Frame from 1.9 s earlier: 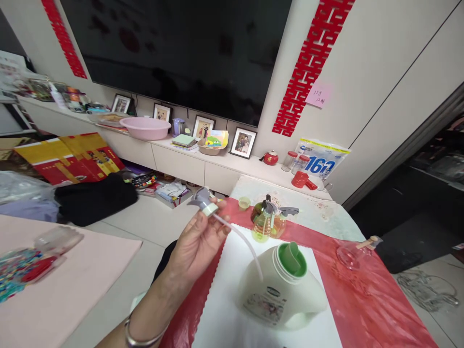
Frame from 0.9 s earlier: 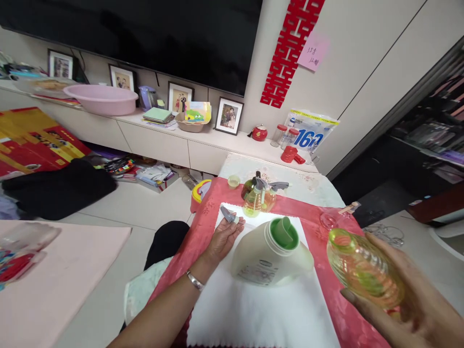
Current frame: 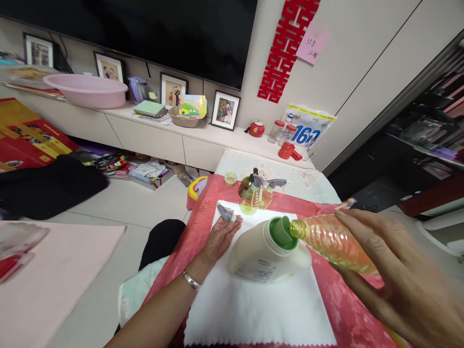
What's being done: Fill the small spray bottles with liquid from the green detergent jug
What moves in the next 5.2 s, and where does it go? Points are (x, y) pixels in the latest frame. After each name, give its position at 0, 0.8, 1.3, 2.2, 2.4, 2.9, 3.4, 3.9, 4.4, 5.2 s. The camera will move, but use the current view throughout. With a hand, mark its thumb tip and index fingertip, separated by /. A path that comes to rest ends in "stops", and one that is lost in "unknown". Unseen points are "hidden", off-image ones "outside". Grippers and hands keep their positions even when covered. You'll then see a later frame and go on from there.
yellow ribbed spray bottle: (335, 242) (331, 236) (330, 236) (329, 233) (328, 231) (331, 228) (336, 225) (342, 222) (341, 222) (263, 287)
grey spray head with pale green collar: (226, 213) (226, 213) (226, 213) (226, 213) (226, 213) (226, 213) (225, 212) (226, 213) (226, 213) (182, 211)
left hand: (235, 222)/(231, 214) (235, 222)/(231, 214) (235, 222)/(231, 214) (235, 222)/(232, 213) (234, 222)/(231, 213) (235, 222)/(232, 214) (235, 222)/(232, 214) (235, 222)/(232, 213) (235, 222)/(232, 213) (191, 215)/(189, 209)
right hand: (348, 257)/(338, 217) (351, 249)/(333, 216) (353, 247)/(333, 215) (355, 244)/(329, 215) (360, 243)/(326, 214) (369, 241)/(326, 216) (367, 236)/(323, 215) (373, 240)/(321, 217) (371, 243)/(322, 218) unknown

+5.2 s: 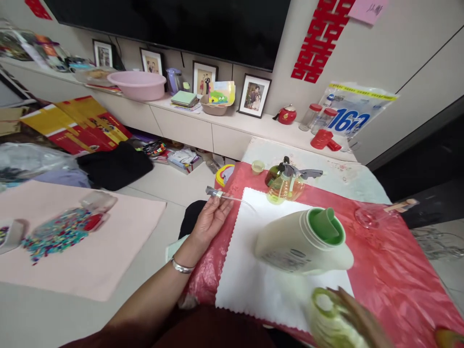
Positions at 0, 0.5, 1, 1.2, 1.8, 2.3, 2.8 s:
yellow ribbed spray bottle: (295, 274) (261, 289) (257, 285) (254, 284) (254, 286) (252, 289) (258, 295)
grey spray head with pale green collar: (214, 192) (197, 205) (222, 220) (233, 231) (236, 232) (236, 232) (240, 231)
left hand: (221, 197)/(220, 191) (202, 212)/(206, 201) (227, 238)/(232, 226) (235, 249)/(242, 235) (240, 255)/(246, 239) (236, 254)/(245, 240) (239, 254)/(245, 251)

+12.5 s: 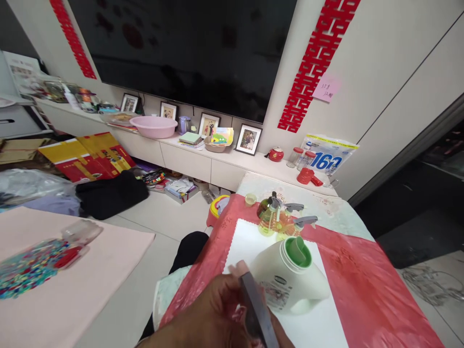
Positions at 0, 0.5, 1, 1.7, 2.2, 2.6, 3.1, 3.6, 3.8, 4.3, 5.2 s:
clear pink spray bottle: hidden hidden hidden (346, 255) (343, 250) (345, 247) (349, 244) (353, 244) (353, 243) (357, 239) (354, 233)
grey spray head with pink collar: (253, 302) (224, 205) (239, 228) stops
left hand: (262, 347)/(260, 318) (223, 213)/(225, 213) (242, 236)/(241, 234) stops

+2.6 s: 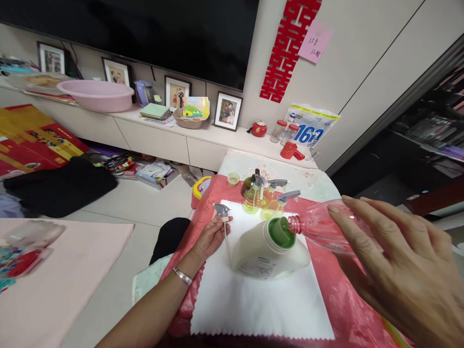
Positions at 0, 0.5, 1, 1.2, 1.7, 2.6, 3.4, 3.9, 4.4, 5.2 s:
clear pink spray bottle: (331, 227) (337, 225) (340, 224) (340, 223) (345, 218) (346, 215) (261, 289) (234, 312) (228, 297) (224, 305)
grey spray head with pink collar: (222, 211) (222, 211) (222, 211) (222, 211) (222, 211) (222, 211) (208, 206) (185, 205) (208, 230) (210, 241)
left hand: (223, 221)/(221, 219) (223, 220)/(222, 217) (224, 221)/(222, 217) (224, 221)/(222, 217) (224, 221)/(222, 218) (224, 221)/(221, 219) (214, 212)/(213, 211) (189, 213)/(192, 211) (212, 247)/(215, 235) (212, 261)/(220, 252)
right hand: (356, 236)/(336, 211) (356, 232)/(341, 203) (359, 227)/(342, 204) (361, 225)/(341, 201) (368, 222)/(336, 205) (370, 236)/(314, 219) unknown

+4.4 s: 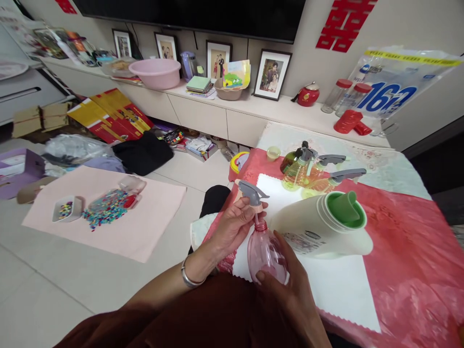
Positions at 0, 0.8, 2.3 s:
grey spray head with pink collar: (252, 194) (255, 204) (253, 186)
left hand: (257, 210)/(257, 201) (258, 222)/(264, 216) (260, 205)/(260, 195)
right hand: (262, 269)/(275, 236) (278, 264)/(273, 238) (292, 264)/(264, 242)

